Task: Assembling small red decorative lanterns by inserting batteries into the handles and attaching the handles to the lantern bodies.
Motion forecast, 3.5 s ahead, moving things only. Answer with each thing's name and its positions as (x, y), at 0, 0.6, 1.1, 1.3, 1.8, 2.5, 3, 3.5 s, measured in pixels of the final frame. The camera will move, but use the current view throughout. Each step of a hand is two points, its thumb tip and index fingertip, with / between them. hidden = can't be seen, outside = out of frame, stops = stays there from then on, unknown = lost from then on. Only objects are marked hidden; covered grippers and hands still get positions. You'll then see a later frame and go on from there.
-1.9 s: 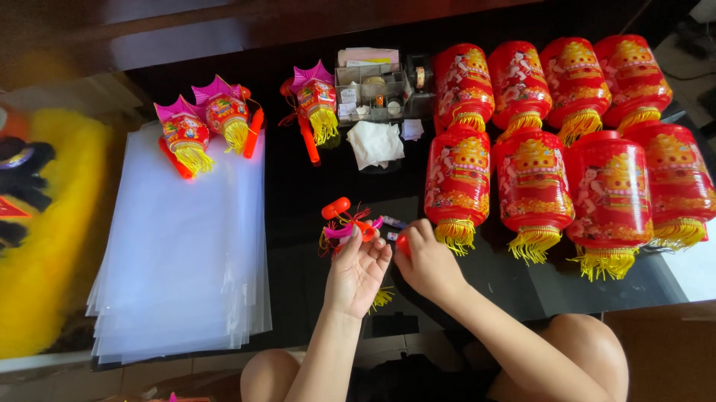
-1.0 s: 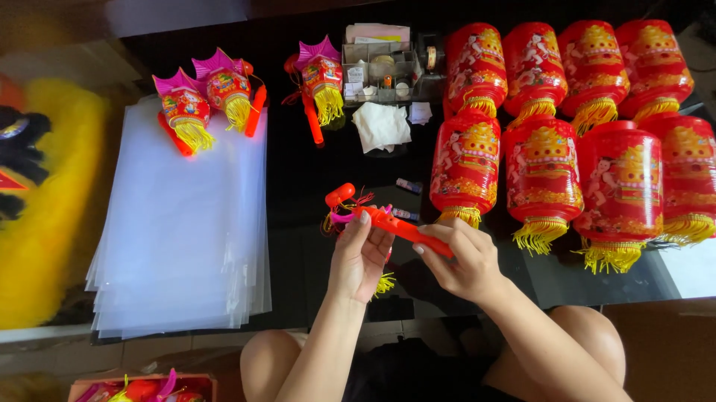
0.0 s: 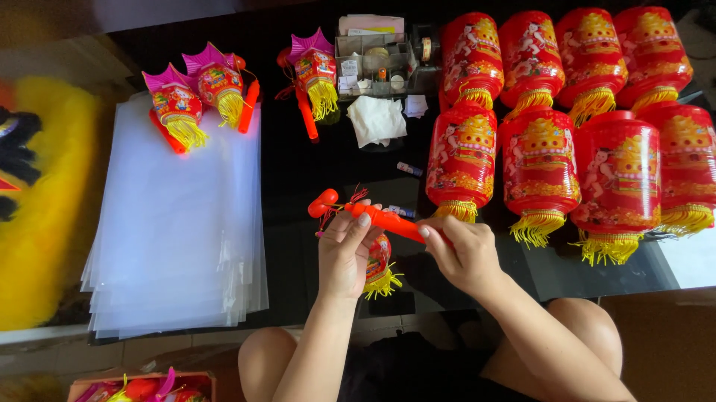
small red lantern with pink roof: (377, 255) (377, 254) (378, 255) (378, 259) (402, 248) (411, 232) outside outside
red lantern handle tube: (403, 228) (404, 229) (403, 232) (403, 234) (507, 222) (474, 223) outside outside
left hand: (368, 217)/(366, 201) (365, 219)/(363, 203) (372, 225)/(369, 206) (381, 228)/(379, 213) (409, 320)/(369, 201) (397, 248)/(374, 198) (485, 210)/(436, 162) (502, 203)/(454, 167)
right hand: (421, 231)/(424, 232) (408, 241)/(413, 221) (412, 239)/(404, 237) (418, 231)/(404, 251) (506, 247)/(474, 224) (405, 279)/(421, 215) outside outside

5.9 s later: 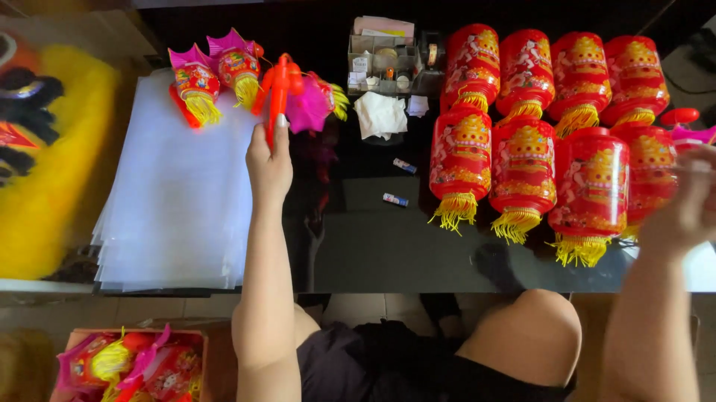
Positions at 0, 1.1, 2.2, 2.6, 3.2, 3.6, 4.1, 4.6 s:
small red lantern with pink roof: (313, 103) (418, 236) (428, 230) (427, 228) (416, 225) (413, 226) (402, 218) (391, 230)
red lantern handle tube: (276, 112) (405, 226) (395, 217) (391, 212) (389, 217) (391, 217) (354, 191) (341, 192)
left hand: (282, 122)/(281, 131) (402, 233)/(398, 214) (405, 229)/(392, 202) (401, 228)/(393, 207) (401, 228)/(395, 218) (401, 225)/(396, 222) (373, 216)/(369, 215) (402, 211)/(366, 204)
right hand: (667, 157)/(662, 155) (433, 241)/(436, 218) (421, 220)/(420, 191) (417, 220)/(416, 197) (420, 221)/(418, 201) (422, 221)/(419, 200) (449, 205)/(451, 170) (403, 196)/(382, 172)

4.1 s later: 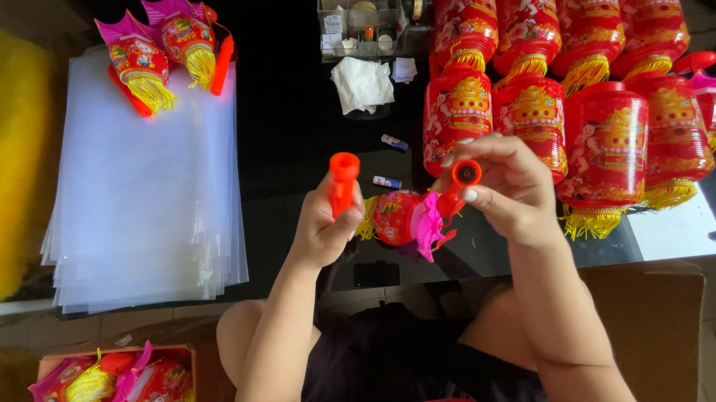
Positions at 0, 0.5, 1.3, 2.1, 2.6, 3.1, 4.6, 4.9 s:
small red lantern with pink roof: (403, 219) (392, 238) (309, 234) (293, 214) stops
red lantern handle tube: (342, 184) (327, 188) (267, 179) (369, 203) (382, 210) (383, 210) (372, 209) (375, 212)
blue and white AA battery: (387, 182) hidden hidden (435, 178) (423, 196) (402, 204) hidden hidden
blue and white AA battery: (394, 142) (394, 142) (394, 142) (394, 142) (394, 142) (394, 142) (433, 195) (403, 210)
left hand: (368, 213)/(363, 210) (401, 207)/(358, 200) (337, 185)/(295, 189) (394, 204)/(376, 205) (391, 206)/(382, 208) (400, 208)/(386, 210) (394, 202)/(374, 206) (391, 205)/(376, 208)
right hand: (459, 197)/(460, 153) (402, 190)/(375, 161) (386, 188)/(376, 179) (448, 184)/(465, 161) (435, 203)/(449, 187) (405, 214)/(411, 199) (442, 203)/(457, 185) (417, 223)/(428, 214)

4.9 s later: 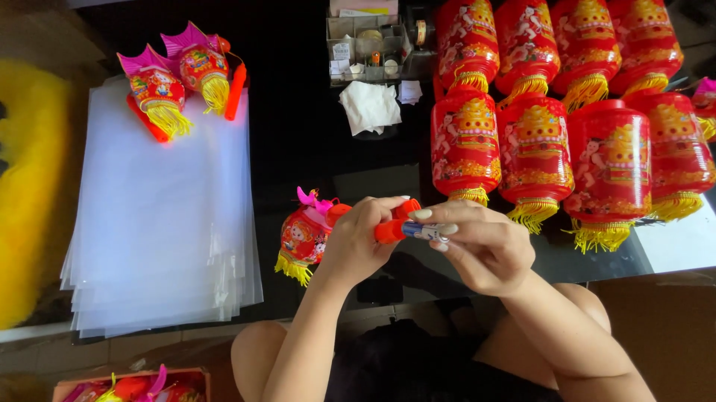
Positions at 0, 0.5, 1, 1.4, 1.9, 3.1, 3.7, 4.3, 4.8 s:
small red lantern with pink roof: (305, 233) (306, 233) (305, 232) (306, 232) (409, 225) (400, 229) (405, 232) (399, 234) (398, 234)
red lantern handle tube: (388, 231) (388, 233) (360, 218) (364, 221) (381, 207) (370, 238) (372, 232) (370, 231) (365, 233)
blue and white AA battery: (423, 231) (406, 230) (357, 207) (365, 213) (395, 194) hidden hidden hidden hidden
left hand: (403, 224)/(390, 227) (410, 227)/(391, 226) (406, 219)/(376, 223) (407, 218)/(375, 223) (398, 217)/(375, 202) (394, 253)/(389, 231) (399, 247)/(391, 218) (398, 246)/(387, 220) (394, 246)/(383, 220)
right hand: (433, 242)/(445, 234) (413, 240)/(412, 230) (405, 228)/(401, 189) (413, 207)/(410, 179) (439, 201)/(428, 165) (426, 236)/(415, 228) (426, 226)/(418, 212) (425, 233)/(417, 214) (425, 236)/(418, 212)

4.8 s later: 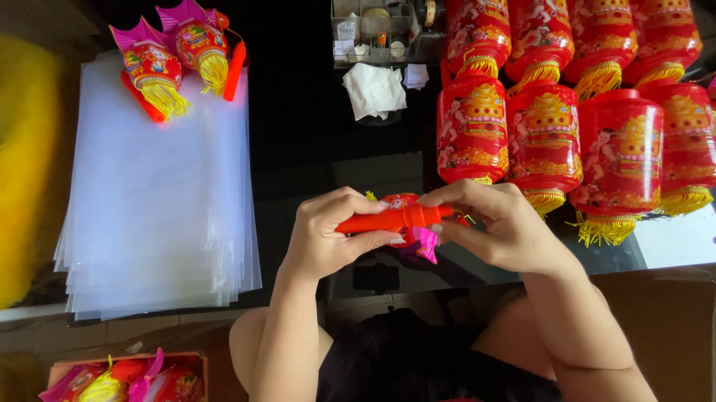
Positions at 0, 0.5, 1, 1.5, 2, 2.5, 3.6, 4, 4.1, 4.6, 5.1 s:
small red lantern with pink roof: (403, 223) (405, 236) (405, 241) (405, 245) (408, 241) (400, 256) (413, 267) (415, 265) (416, 265) (415, 245) (361, 173)
red lantern handle tube: (369, 222) (369, 220) (374, 219) (374, 217) (372, 214) (374, 216) (405, 216) (408, 219) (409, 219) (392, 187) (411, 218)
left hand: (399, 236)/(388, 209) (398, 234)/(386, 208) (403, 238)/(392, 210) (401, 235)/(389, 209) (400, 230)/(386, 205) (404, 231)/(389, 206) (418, 225)/(410, 232) (416, 233)/(422, 231) (416, 232)/(423, 229) (392, 195)/(410, 200) (391, 230)/(407, 171)
right hand: (431, 226)/(425, 201) (415, 224)/(414, 193) (423, 223)/(417, 201) (424, 227)/(414, 199) (426, 215)/(416, 189) (428, 216)/(416, 190) (427, 207)/(418, 188) (434, 207)/(425, 188) (436, 208)/(426, 190) (438, 182)/(454, 143) (402, 208)/(412, 189)

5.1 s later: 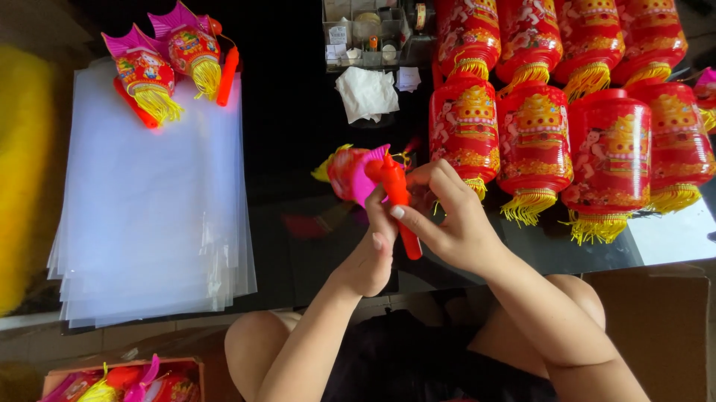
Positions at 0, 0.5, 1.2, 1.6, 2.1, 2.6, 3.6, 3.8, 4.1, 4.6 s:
small red lantern with pink roof: (354, 174) (370, 181) (395, 177) (334, 174) (338, 201) (336, 202) (353, 185) (354, 176) stops
red lantern handle tube: (404, 218) (437, 188) (459, 255) (468, 184) (445, 169) (448, 164) (419, 182) (424, 180) (418, 183) (418, 183)
left hand: (383, 230)/(400, 172) (406, 209)/(386, 175) (409, 207)/(371, 156) (348, 177)/(287, 149) (295, 177)/(282, 146) (291, 173)/(291, 147) (317, 165)/(347, 162) (317, 166)/(351, 161) (315, 163)/(350, 160) (312, 161)/(348, 158)
right hand: (395, 208)/(404, 190) (428, 179)/(432, 157) (460, 275)/(440, 234) (456, 199)/(446, 172) (449, 178)/(423, 173) (456, 169)/(427, 172) (427, 172)/(401, 184) (429, 163)/(403, 177) (422, 165)/(397, 180) (421, 165)/(399, 180)

